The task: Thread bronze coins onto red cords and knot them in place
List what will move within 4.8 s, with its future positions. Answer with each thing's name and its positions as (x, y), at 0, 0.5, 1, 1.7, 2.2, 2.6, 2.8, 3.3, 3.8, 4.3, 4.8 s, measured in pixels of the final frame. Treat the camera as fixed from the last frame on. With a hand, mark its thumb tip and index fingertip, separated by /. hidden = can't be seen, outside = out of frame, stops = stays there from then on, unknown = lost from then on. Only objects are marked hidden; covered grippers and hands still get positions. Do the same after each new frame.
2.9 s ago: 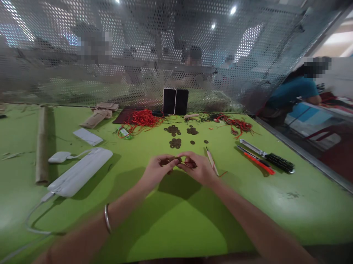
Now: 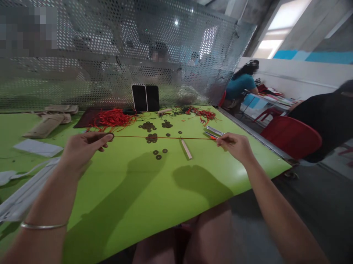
pair of bronze coins: (110, 136) (114, 138) (114, 137) (116, 138) (120, 138) (129, 143) (136, 147) (146, 153) (155, 157) (157, 157) (157, 159)
thin red cord: (164, 137) (172, 145) (142, 163) (144, 163) (146, 165) (147, 166) (148, 166) (154, 167) (161, 169) stops
slim beige pen: (186, 149) (186, 149) (183, 146) (194, 142) stops
three bronze coins: (159, 153) (159, 153) (159, 153) (180, 156) (194, 157) stops
left hand: (114, 135)/(111, 136) (118, 140)/(117, 139) (116, 137)/(116, 137) (117, 138)/(118, 138) (121, 139)/(121, 139) (131, 143)/(131, 143) (138, 146)/(138, 146) (150, 154)/(150, 155) (155, 157)/(156, 158) (155, 163)/(152, 153) (155, 163)/(153, 155)
right hand: (218, 141)/(218, 142) (224, 154)/(225, 156) (180, 155)/(176, 154) (187, 168)/(183, 150) (204, 169)/(198, 153) (197, 170)/(192, 155) (167, 152)/(161, 146) (154, 158)/(145, 149) (157, 162)/(153, 155) (161, 162)/(156, 153) (161, 164)/(159, 152)

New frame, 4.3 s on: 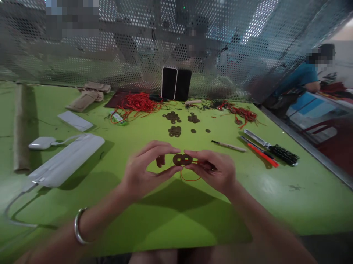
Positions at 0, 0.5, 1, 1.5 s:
left hand: (179, 165)/(178, 153) (179, 166)/(180, 157) (179, 167)/(180, 157) (183, 162)/(182, 164)

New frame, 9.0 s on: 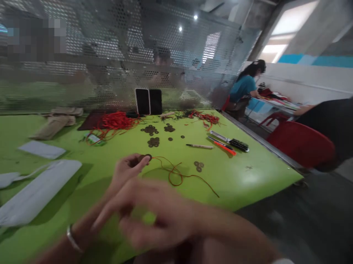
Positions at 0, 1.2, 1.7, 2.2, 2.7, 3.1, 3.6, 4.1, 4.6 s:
pair of bronze coins: (148, 158) (153, 161) (155, 160) (154, 161) (156, 168) stops
thin red cord: (178, 174) (176, 184) (176, 184) (176, 184) (180, 182) (183, 175) stops
red cord: hidden hidden hidden hidden hidden (117, 126) (147, 156) (158, 152) (181, 158)
left hand: (150, 159)/(147, 163) (157, 166)/(154, 159) (153, 165)/(152, 157) (153, 167)/(153, 160) (126, 139)/(127, 138) (129, 133)/(124, 133) (153, 185)/(155, 186) (151, 159)/(151, 157) (151, 180)/(151, 186)
right hand: (133, 200)/(120, 191) (158, 167)/(156, 161) (160, 166)/(158, 159) (160, 167)/(157, 161) (159, 172)/(158, 168) (159, 165)/(157, 157) (154, 177)/(147, 173) (166, 161)/(165, 169) (227, 118)/(227, 122)

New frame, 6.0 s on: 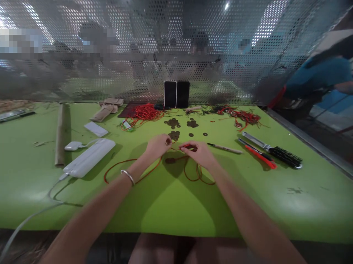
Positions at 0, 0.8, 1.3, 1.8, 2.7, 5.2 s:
red cord: (117, 166) (117, 164) (117, 164) (191, 135) (180, 147) (170, 148)
left hand: (172, 143)/(172, 145) (183, 146)/(181, 146) (183, 145)/(182, 146) (167, 142)/(169, 146) (143, 146)/(145, 147) outside
right hand: (180, 149)/(178, 148) (182, 148)/(181, 143) (182, 148)/(183, 144) (216, 129)/(218, 129) (216, 145)/(217, 145) (206, 141)/(203, 132)

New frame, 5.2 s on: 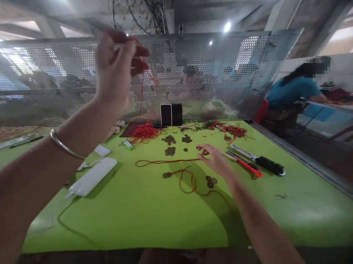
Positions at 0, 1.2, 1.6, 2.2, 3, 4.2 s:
red cord: (143, 79) hidden (179, 219) (179, 210) (179, 212) (188, 164)
right hand: (199, 154)/(196, 147) (168, 206)/(162, 206) (194, 155)/(186, 167) (169, 195)/(165, 192) (169, 196)/(166, 195) (214, 142)/(211, 141)

